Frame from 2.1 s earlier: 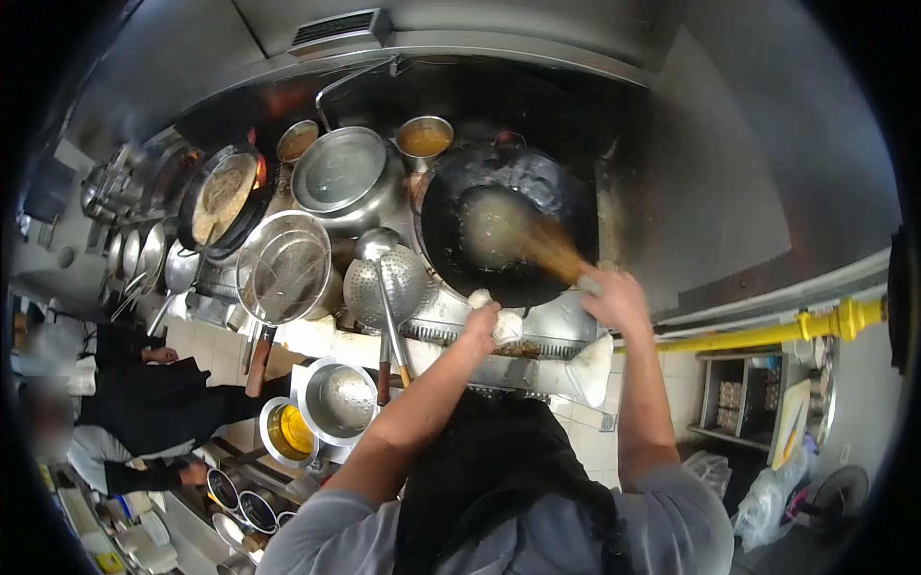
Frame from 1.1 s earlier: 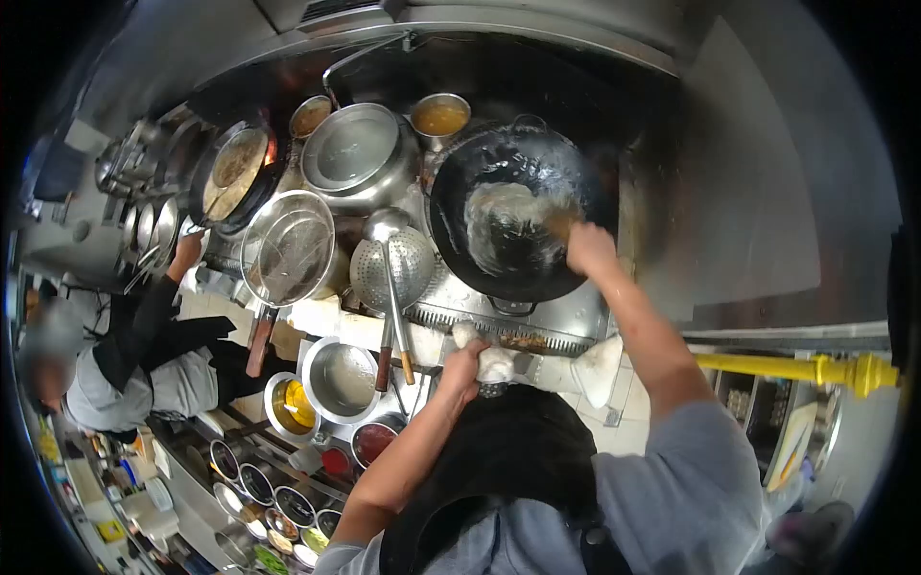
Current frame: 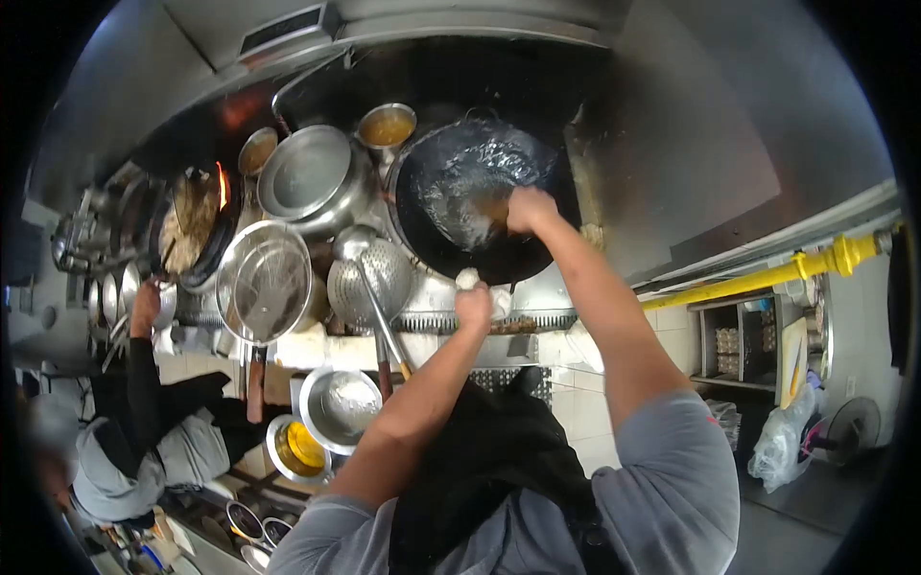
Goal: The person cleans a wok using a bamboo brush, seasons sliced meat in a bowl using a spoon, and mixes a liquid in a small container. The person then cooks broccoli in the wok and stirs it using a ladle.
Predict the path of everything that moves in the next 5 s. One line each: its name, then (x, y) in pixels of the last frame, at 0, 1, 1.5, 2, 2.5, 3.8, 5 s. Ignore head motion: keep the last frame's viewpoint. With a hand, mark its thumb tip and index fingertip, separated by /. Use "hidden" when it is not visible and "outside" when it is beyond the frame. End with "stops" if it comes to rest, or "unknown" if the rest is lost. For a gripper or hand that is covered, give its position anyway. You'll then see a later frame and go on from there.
black wok: (479, 201) (480, 200) (484, 223) (522, 228) (508, 232) (475, 198) (485, 200)
bamboo wok brush: (504, 208) (458, 178) (587, 247) (572, 224) (507, 319) (477, 236) (577, 315)
white cloth: (488, 295) (488, 296) (444, 311) (481, 312) (475, 339) (483, 298) (459, 479)
left hand: (479, 284)/(478, 295) (487, 283)/(489, 293) (445, 296)/(440, 302) (484, 304)/(456, 300) (493, 349)/(468, 345) (479, 288)/(480, 289) (463, 468)/(450, 462)
right hand: (519, 218)/(521, 210) (466, 200)/(468, 197) (615, 274)/(604, 246) (588, 245)/(584, 224) (529, 351)/(519, 311) (505, 252)/(499, 234) (588, 341)/(596, 320)

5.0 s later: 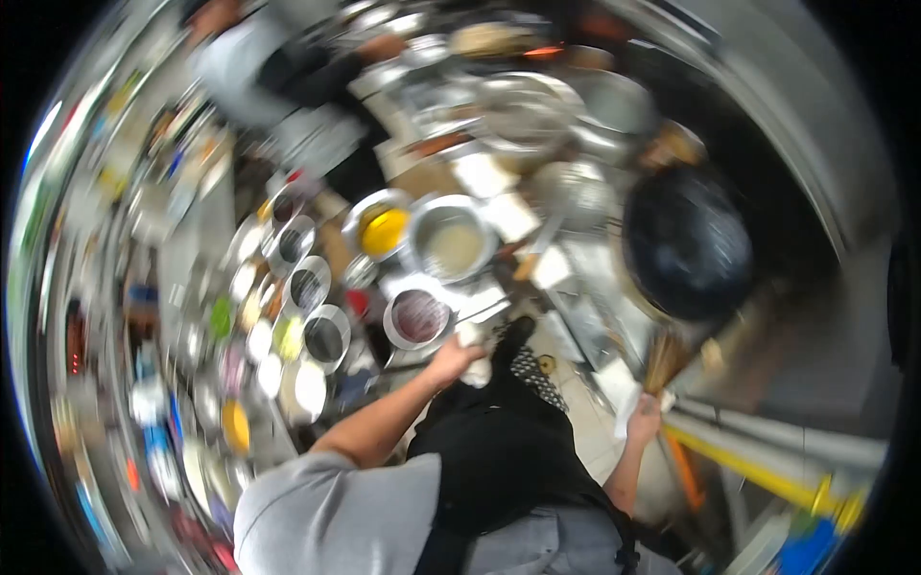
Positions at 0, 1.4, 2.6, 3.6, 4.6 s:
bamboo wok brush: (659, 374) hidden hidden (686, 366) (686, 366)
white cloth: (472, 354) (340, 574) (409, 403) (696, 227) (442, 259)
long steel ladle: (554, 230) (607, 205) (640, 172) (707, 286) (620, 136)
small steel bowl for broccoli: hidden (309, 573) (436, 353) (684, 217) (483, 236)
left hand: (487, 349)/(483, 338) outside (412, 386)/(408, 382) (695, 219)/(698, 214) (452, 249)/(446, 242)
right hand: (645, 397)/(664, 393) (532, 292)/(532, 311) (647, 148)/(649, 159) (671, 320)/(664, 339) (609, 136)/(605, 148)

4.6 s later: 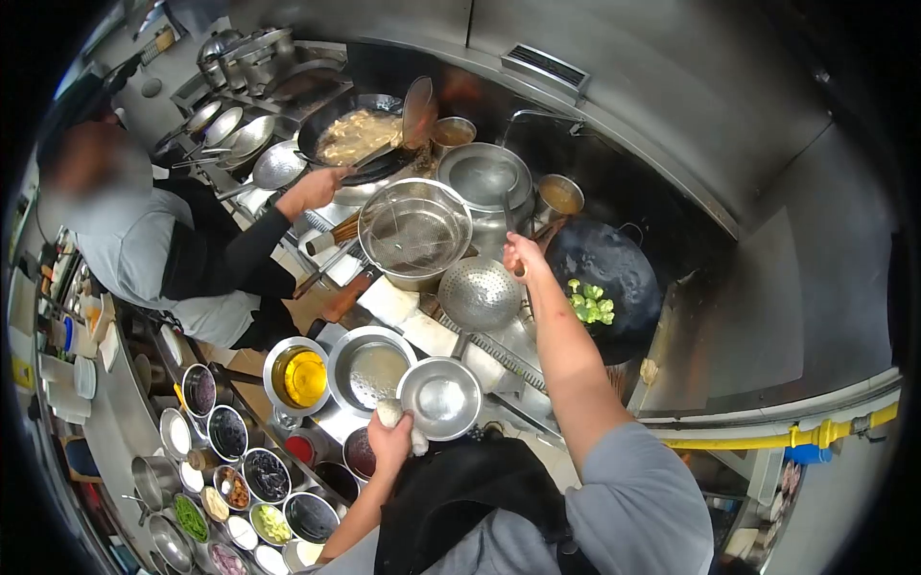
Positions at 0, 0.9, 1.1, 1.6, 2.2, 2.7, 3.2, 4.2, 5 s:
white cloth: (401, 424) (454, 470) (457, 490) (430, 549) outside outside outside outside outside
long steel ladle: (508, 216) (653, 342) (660, 334) (568, 219) (582, 271) hidden hidden (481, 330) (481, 330)
small steel bowl for broccoli: (439, 398) (490, 437) (488, 457) (441, 507) outside outside outside stops
left hand: (408, 413)/(396, 405) (475, 463)/(466, 456) (477, 483)/(469, 476) (446, 543)/(435, 539) outside outside outside outside outside
right hand: (509, 233)/(509, 249) (652, 365)/(652, 380) (652, 380)/(651, 391) (561, 253)/(562, 275) (595, 275)/(605, 291) (619, 354)/(618, 360) (503, 361)/(506, 362) (381, 570)/(388, 560) (230, 550)/(227, 545)

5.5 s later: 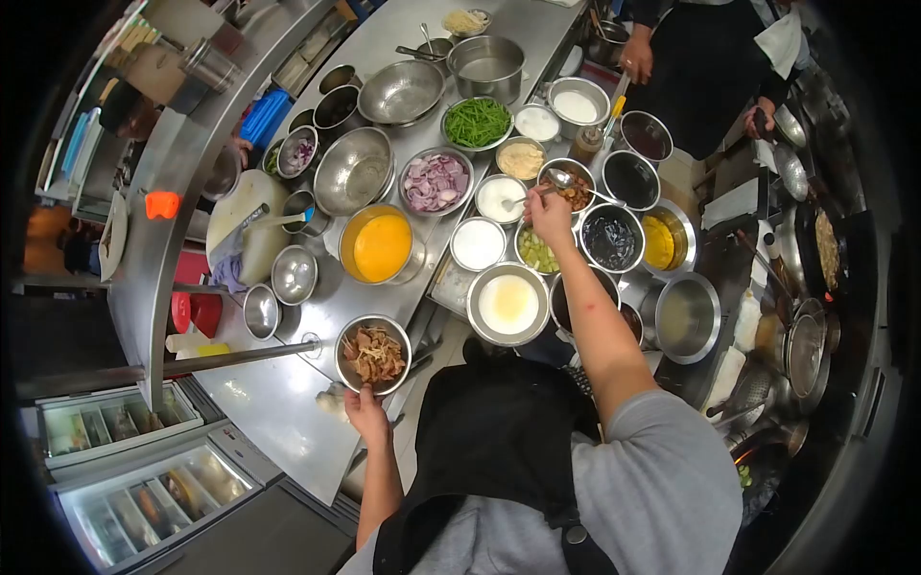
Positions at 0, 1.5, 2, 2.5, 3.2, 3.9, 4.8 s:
steel bowl of sliced meat: (373, 355) (462, 257) (461, 253) (471, 240) (486, 202) (469, 219) (487, 175)
small metal seasoning spoon: (520, 200) (535, 155) (539, 159) (540, 160) (558, 124) (546, 123) (546, 118)
left hand: (365, 384)/(364, 377) (446, 286)/(446, 281) (446, 279)/(447, 277) (456, 267)/(456, 265) (469, 227)/(468, 222) (455, 244)/(454, 241) (473, 197)/(471, 200)
right hand: (530, 193)/(527, 195) (549, 159)/(547, 159) (557, 155)/(550, 159) (555, 158)/(551, 161) (566, 130)/(563, 129) (561, 125)/(554, 130) (569, 123)/(563, 124)

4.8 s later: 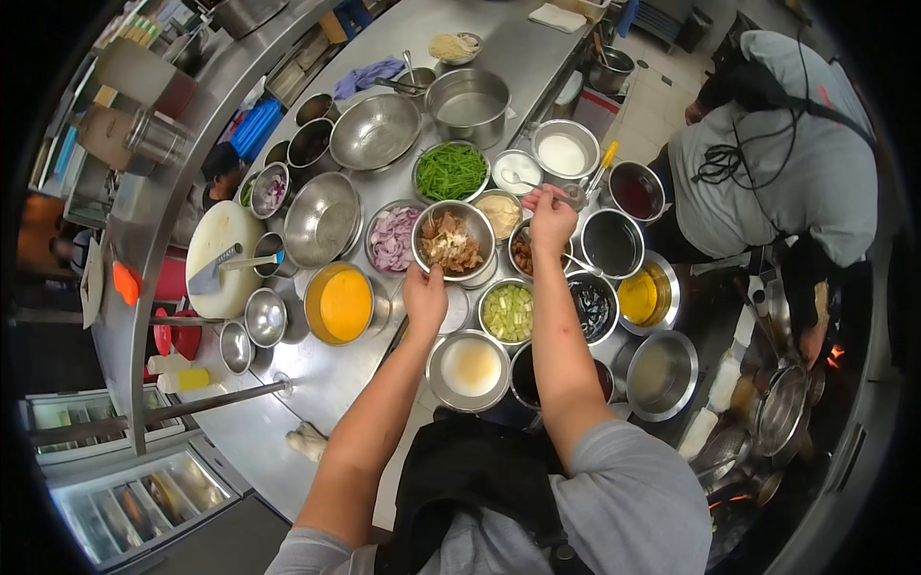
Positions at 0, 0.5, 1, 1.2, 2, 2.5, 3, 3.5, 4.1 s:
steel bowl of sliced meat: (453, 240) (467, 232) (422, 350) (409, 369) (403, 377) (407, 373) (431, 356) (447, 327) (471, 286)
metal spoon: hidden hidden (540, 243) (547, 245) (527, 217) stops
left hand: (436, 266)/(434, 267) (449, 257)/(446, 259) (403, 379)/(403, 367) (391, 398)/(392, 387) (383, 408)/(386, 398) (388, 405)/(389, 393) (410, 388)/(412, 382) (423, 358)/(426, 350) (447, 318)/(450, 314)
right hand: (547, 186)/(541, 185) (541, 189)/(538, 185) (562, 230)/(576, 231) (580, 265)/(583, 258) (575, 291)/(572, 288) (573, 286)/(570, 285) (566, 280)/(562, 282) (569, 285)/(564, 289) (535, 327)/(533, 318)

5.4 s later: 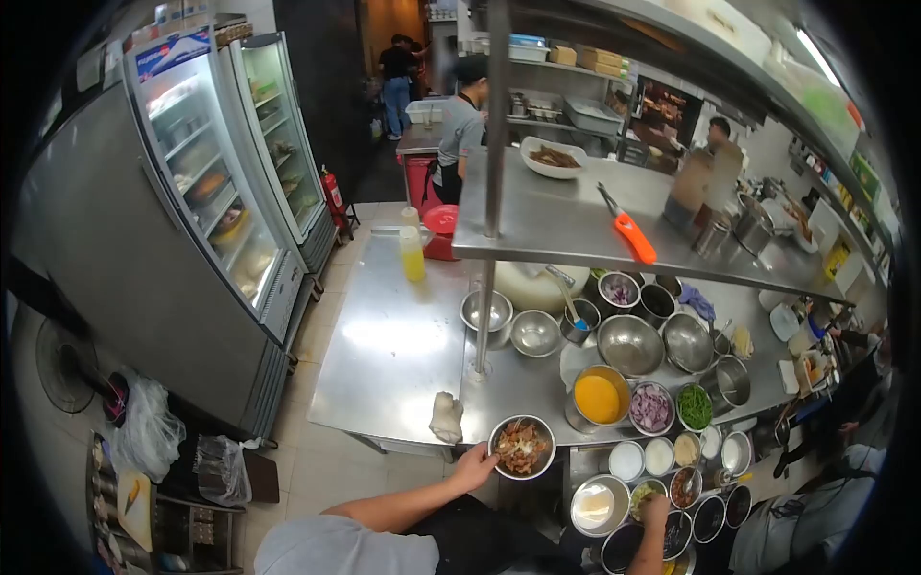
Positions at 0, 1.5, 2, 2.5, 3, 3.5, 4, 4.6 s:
white cloth: (446, 417) (443, 411) (490, 526) outside outside outside (485, 468) (433, 468)
steel bowl of sliced meat: (521, 447) (515, 383) stops
left hand: (497, 455)/(492, 456) (454, 406)/(438, 394) (494, 542)/(505, 533) outside outside outside (502, 467)/(498, 463) (447, 465)/(445, 460)
right hand: (644, 501)/(645, 498) (482, 545)/(489, 545) outside/(487, 573) outside outside outside (555, 484)/(554, 473) (782, 241)/(778, 255)

